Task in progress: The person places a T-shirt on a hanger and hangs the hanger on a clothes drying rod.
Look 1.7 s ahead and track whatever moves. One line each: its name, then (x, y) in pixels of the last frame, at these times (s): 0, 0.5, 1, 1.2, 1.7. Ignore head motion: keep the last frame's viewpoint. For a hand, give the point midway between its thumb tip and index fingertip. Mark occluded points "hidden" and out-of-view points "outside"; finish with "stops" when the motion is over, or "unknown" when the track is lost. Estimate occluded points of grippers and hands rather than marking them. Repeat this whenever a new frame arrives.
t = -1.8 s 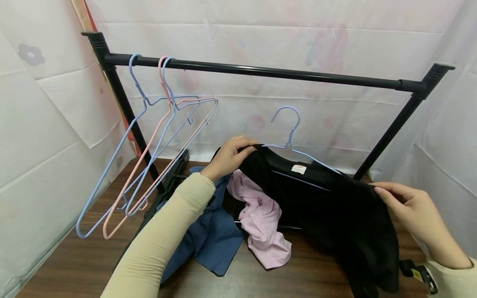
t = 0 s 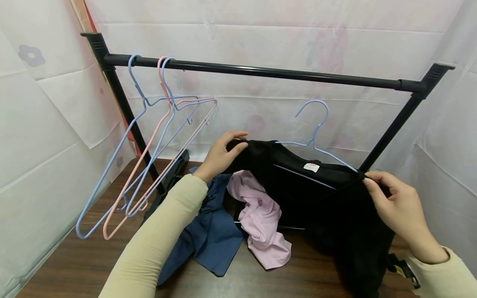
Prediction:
light blue hanger: (310, 156) (314, 155) (318, 153) (321, 152) (314, 153)
left hand: (241, 139) (232, 140) (227, 140) (224, 141) (244, 140)
right hand: (360, 179) (364, 178) (369, 178) (371, 178) (364, 181)

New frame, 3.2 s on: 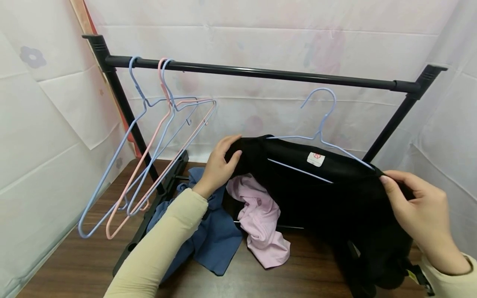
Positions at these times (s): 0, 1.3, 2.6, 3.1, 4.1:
black T-shirt: (328, 201) (353, 179) (355, 190) stops
light blue hanger: (315, 151) (370, 118) (364, 132) stops
left hand: (236, 143) (201, 194) (200, 206) (201, 216) (201, 219)
right hand: (378, 176) (425, 160) (416, 167) (352, 162) (223, 135)

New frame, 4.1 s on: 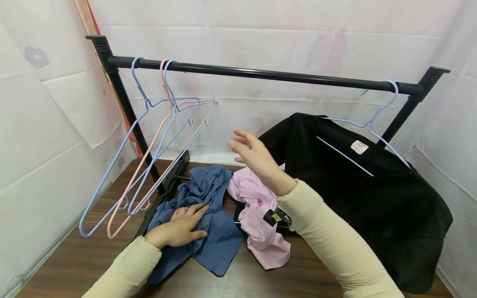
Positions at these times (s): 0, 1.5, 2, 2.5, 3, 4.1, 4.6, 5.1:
light blue hanger: (172, 134) (172, 134) (179, 133) (187, 135) (195, 136) (233, 136) (254, 137) (273, 138)
right hand: (224, 136) (157, 138) (169, 139) (184, 144) (188, 145) (227, 149) (247, 153) (267, 154)

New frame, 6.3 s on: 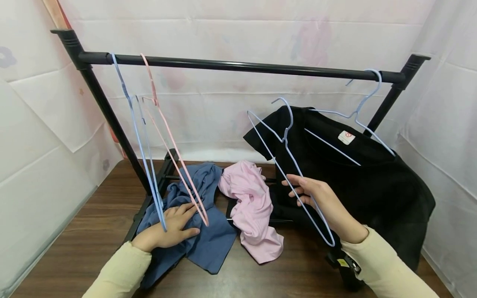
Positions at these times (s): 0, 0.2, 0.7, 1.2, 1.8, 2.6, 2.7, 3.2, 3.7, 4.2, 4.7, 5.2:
light blue hanger: (285, 161) (290, 168) (297, 179) (298, 181) (298, 184) (298, 185) (298, 185) (301, 186) (304, 187) (306, 191) (301, 196) (296, 199)
left hand: (193, 217) (193, 218) (194, 212) (202, 192) (220, 191) (226, 198) (227, 195) (224, 178) (227, 163) (231, 151) (230, 146) (229, 144)
right hand: (285, 177) (289, 184) (296, 195) (297, 199) (298, 202) (297, 204) (297, 204) (301, 204) (305, 205) (309, 209) (306, 216) (302, 221)

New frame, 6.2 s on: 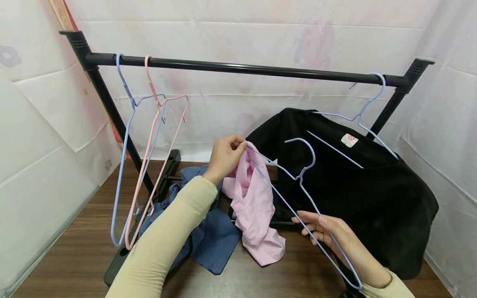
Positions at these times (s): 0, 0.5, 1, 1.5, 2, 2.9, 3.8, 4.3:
light blue hanger: (297, 195) (294, 191) (291, 187) (288, 183) (284, 180) stops
left hand: (240, 144) (252, 147) (259, 150) (267, 154) (275, 159) (277, 161) (275, 159) (276, 166)
right hand: (303, 215) (298, 213) (295, 207) (291, 206) (286, 202) stops

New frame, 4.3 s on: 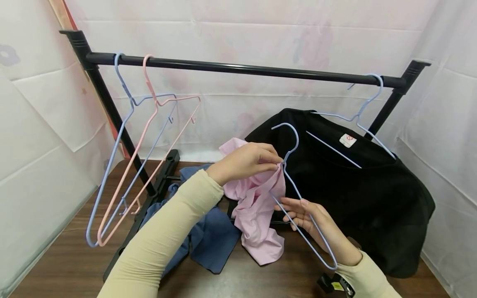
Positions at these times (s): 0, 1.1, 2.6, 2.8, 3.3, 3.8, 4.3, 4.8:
light blue hanger: (281, 180) (277, 165) (271, 161) (270, 161) (270, 162) (268, 162) (262, 160) (255, 156)
left hand: (275, 166) (268, 151) (261, 145) (259, 145) (261, 146) (259, 146) (253, 144) (246, 141)
right hand: (285, 200) (283, 201) (252, 219) (253, 214) (248, 207) (252, 215) (262, 211) (280, 207)

